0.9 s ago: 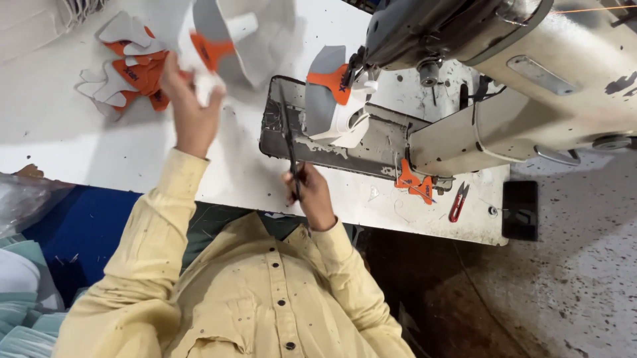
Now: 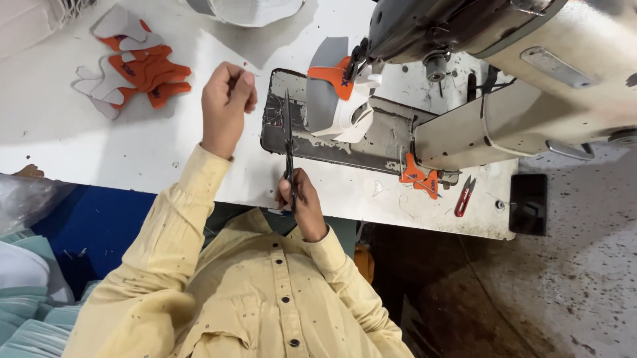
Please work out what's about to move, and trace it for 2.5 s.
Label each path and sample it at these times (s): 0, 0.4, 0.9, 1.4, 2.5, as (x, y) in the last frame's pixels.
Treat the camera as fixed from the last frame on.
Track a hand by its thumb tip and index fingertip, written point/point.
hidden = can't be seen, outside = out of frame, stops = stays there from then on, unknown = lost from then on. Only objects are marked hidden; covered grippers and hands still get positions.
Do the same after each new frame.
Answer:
black scissors: (289, 151) (285, 147) (301, 143) stops
left hand: (248, 73)/(246, 87) (242, 114)/(249, 127) (335, 70)/(340, 70) (340, 72)/(343, 64) (303, 62)/(309, 64)
right hand: (284, 179)/(286, 186) (286, 171)/(301, 171) (349, 132)/(367, 107) (338, 133)/(344, 111) (369, 111)/(367, 84)

